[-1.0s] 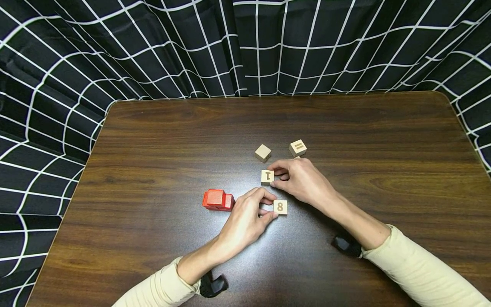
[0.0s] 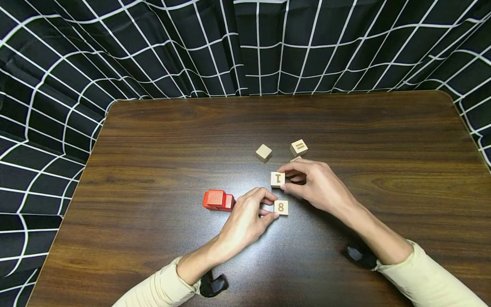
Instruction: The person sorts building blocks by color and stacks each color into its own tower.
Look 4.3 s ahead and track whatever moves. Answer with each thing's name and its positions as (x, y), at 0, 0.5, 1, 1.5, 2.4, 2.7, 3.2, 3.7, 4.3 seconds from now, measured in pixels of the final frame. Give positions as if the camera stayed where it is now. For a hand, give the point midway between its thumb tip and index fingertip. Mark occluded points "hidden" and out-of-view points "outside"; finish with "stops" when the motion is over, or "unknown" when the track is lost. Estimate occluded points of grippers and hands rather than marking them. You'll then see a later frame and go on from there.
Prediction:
wooden block marked 1: (278, 180) (283, 182) (291, 186) (293, 190) (297, 198) (296, 201) (296, 203) stops
right hand: (284, 180) (290, 182) (298, 186) (300, 191) (304, 200) (303, 202) (302, 206) stops

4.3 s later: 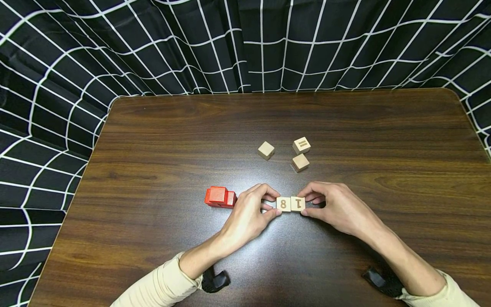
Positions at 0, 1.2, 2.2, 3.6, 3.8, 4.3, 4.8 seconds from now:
right hand: (305, 207) (309, 184) (309, 162) stops

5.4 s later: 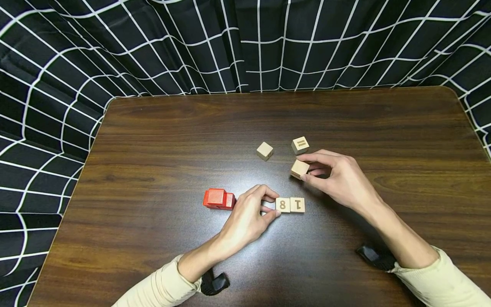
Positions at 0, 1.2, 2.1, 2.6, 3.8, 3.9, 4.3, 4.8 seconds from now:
plain wooden block: (299, 170) (292, 190) (285, 202) stops
right hand: (306, 169) (298, 191) (293, 199) (293, 202) (296, 188) (297, 185) (299, 173) (309, 157)

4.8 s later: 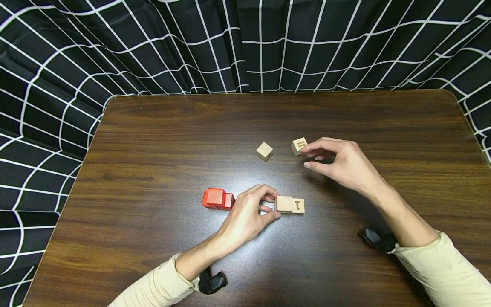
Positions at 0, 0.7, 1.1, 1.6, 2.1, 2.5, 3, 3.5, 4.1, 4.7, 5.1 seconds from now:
wooden block with equals sign: (299, 146) (299, 147) (299, 147) (300, 147) (299, 147) (300, 147) (303, 151) (305, 157) (306, 168) (307, 184) (305, 193)
right hand: (309, 158) (311, 144) (308, 142) (305, 144) (306, 146) (307, 146) (309, 149) (311, 156) (312, 168) (314, 185) (313, 194)

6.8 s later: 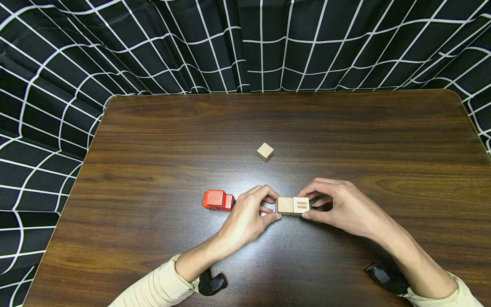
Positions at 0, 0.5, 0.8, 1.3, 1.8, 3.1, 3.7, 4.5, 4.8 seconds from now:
plain wooden block: (265, 152) (265, 152) (265, 152) (265, 152) (265, 152) (266, 155) (268, 155) (277, 158) (281, 163)
right hand: (307, 209) (304, 201) (301, 193) (294, 173) (287, 158) (271, 155) (274, 155) (285, 158) (289, 162)

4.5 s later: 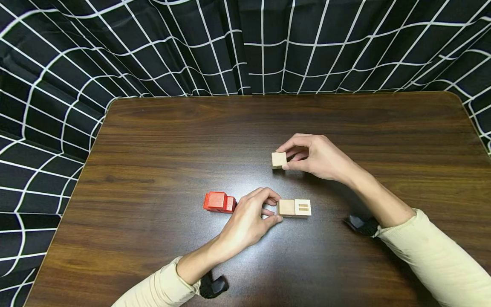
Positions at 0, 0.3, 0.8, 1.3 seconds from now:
plain wooden block: (278, 160) (282, 164) (287, 173) hidden
right hand: (286, 160) (290, 164) (295, 173) unknown

